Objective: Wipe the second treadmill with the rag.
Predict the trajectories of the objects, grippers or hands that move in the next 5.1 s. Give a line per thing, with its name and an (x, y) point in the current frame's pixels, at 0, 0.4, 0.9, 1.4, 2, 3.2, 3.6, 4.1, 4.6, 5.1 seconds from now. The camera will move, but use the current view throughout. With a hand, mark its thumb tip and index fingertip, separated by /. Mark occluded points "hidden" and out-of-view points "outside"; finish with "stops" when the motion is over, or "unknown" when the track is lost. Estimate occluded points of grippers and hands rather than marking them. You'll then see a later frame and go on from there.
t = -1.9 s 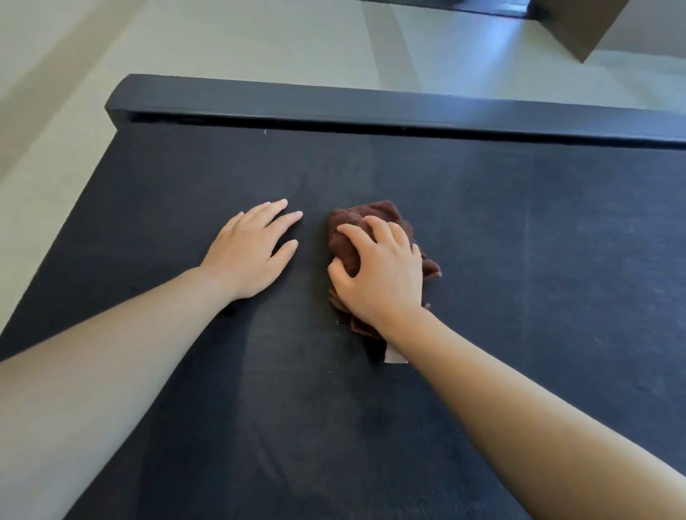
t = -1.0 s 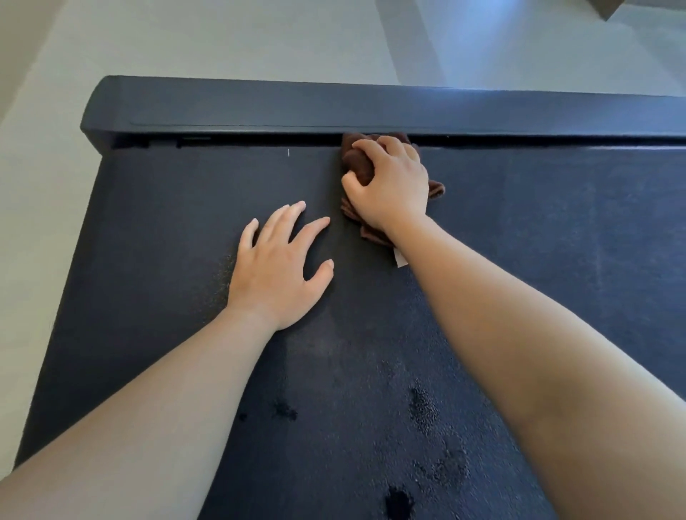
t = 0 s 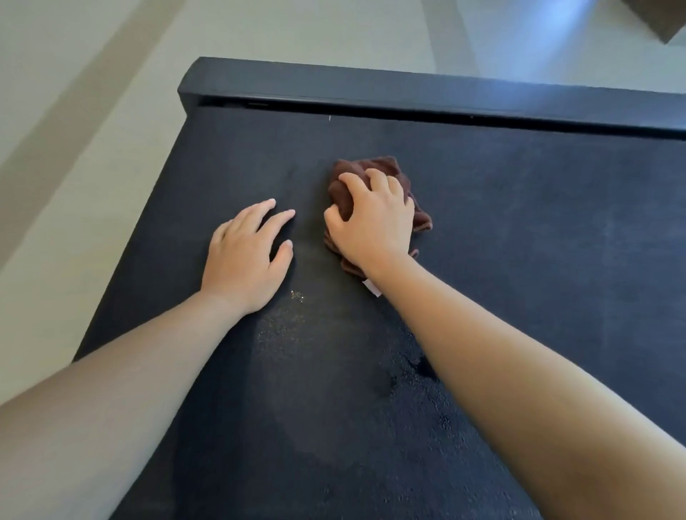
brown rag: (371, 214) (347, 225) (339, 150) (302, 270) (271, 179) (213, 145) (209, 169) (165, 345) (125, 346) (240, 405)
left hand: (286, 239)/(288, 210) (267, 202)/(266, 168) (270, 198)/(271, 164) (232, 227)/(239, 195) (200, 214)/(193, 179) (147, 228)/(143, 195) (135, 236)/(136, 206) (64, 343)/(93, 310) (25, 323)/(55, 292) (162, 356)/(193, 320)
right hand: (334, 203)/(345, 180) (308, 210)/(320, 185) (305, 137)/(318, 118) (258, 268)/(271, 236) (230, 162)/(243, 140) (171, 129)/(186, 110) (168, 161)/(178, 136) (112, 374)/(117, 325) (70, 350)/(94, 304) (192, 406)/(212, 358)

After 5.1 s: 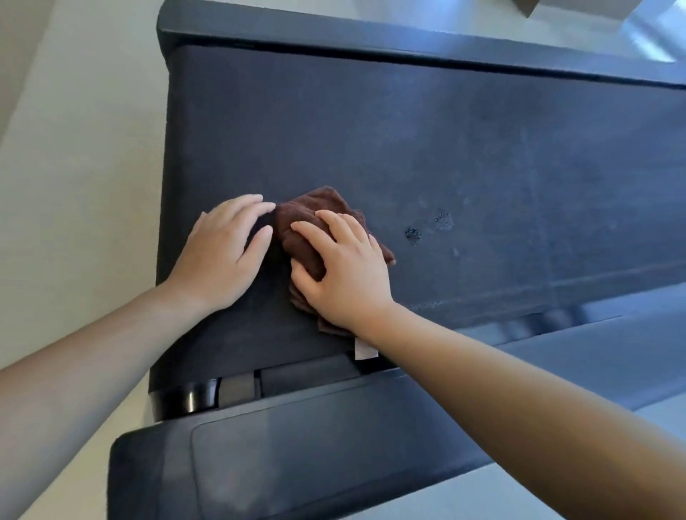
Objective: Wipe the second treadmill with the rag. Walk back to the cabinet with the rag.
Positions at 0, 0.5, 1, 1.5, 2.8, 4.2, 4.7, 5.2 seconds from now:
brown rag: (330, 255) (462, 218) (514, 269) (344, 288) (67, 422) hidden hidden hidden
left hand: (267, 223)/(274, 204) (395, 225)/(392, 203) (408, 259)/(411, 233) (283, 234)/(279, 207) outside unknown
right hand: (295, 261)/(299, 228) (440, 208)/(439, 187) (491, 260)/(491, 236) (303, 295)/(299, 260) outside unknown

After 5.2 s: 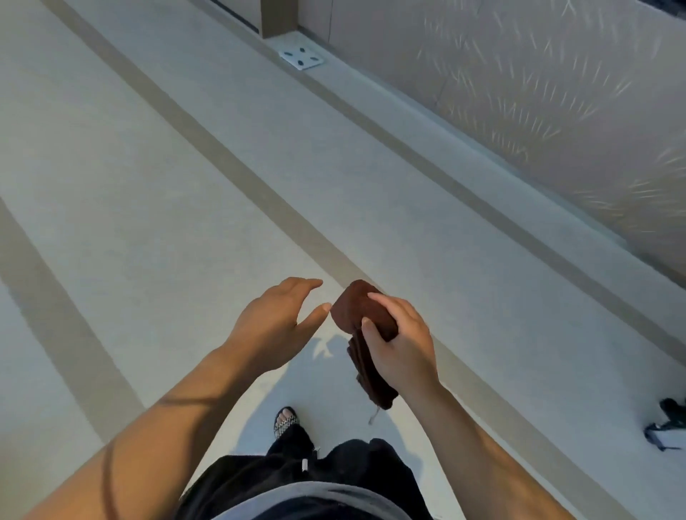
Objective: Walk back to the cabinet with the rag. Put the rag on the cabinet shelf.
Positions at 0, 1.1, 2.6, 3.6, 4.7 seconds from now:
brown rag: (366, 335) (246, 42) outside outside outside
left hand: (327, 303)/(321, 276) (208, 23)/(201, 27) outside outside outside
right hand: (366, 319)/(365, 296) (243, 34)/(237, 26) outside outside outside

